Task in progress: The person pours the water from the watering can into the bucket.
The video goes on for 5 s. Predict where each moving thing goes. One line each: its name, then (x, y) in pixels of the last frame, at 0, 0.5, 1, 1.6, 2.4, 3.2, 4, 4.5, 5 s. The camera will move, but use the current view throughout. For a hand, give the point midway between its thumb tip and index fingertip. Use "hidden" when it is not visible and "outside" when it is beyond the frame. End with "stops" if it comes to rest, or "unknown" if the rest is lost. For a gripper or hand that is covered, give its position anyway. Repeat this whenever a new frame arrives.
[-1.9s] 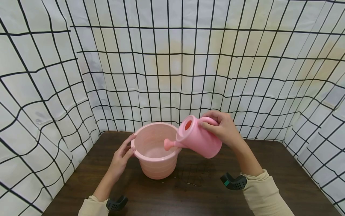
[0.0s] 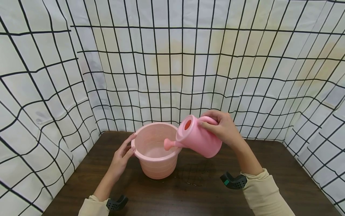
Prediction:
pink watering can: (199, 137) (199, 137) (199, 137) (198, 136) (198, 136) (199, 139) (200, 142) (200, 144) (201, 145)
right hand: (192, 121) (192, 121) (191, 121) (191, 120) (190, 121) (195, 125) (199, 130) (202, 133) (204, 135)

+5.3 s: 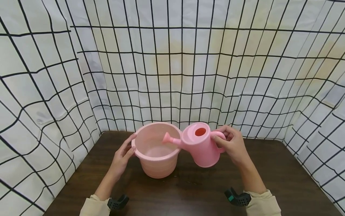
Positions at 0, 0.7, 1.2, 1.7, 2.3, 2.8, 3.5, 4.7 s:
pink watering can: (202, 145) (205, 145) (208, 146) (212, 147) (217, 149) (217, 151) (218, 152) (217, 154)
right hand: (206, 135) (210, 136) (215, 138) (221, 140) (225, 143) (226, 145) (225, 147) (223, 149)

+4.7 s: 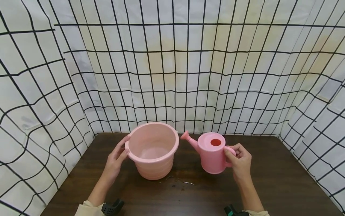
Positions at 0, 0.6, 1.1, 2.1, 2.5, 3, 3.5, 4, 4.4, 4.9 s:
right hand: (219, 149) (217, 150) (216, 150) (213, 152) (213, 153) (214, 153) (214, 153) (214, 154) stops

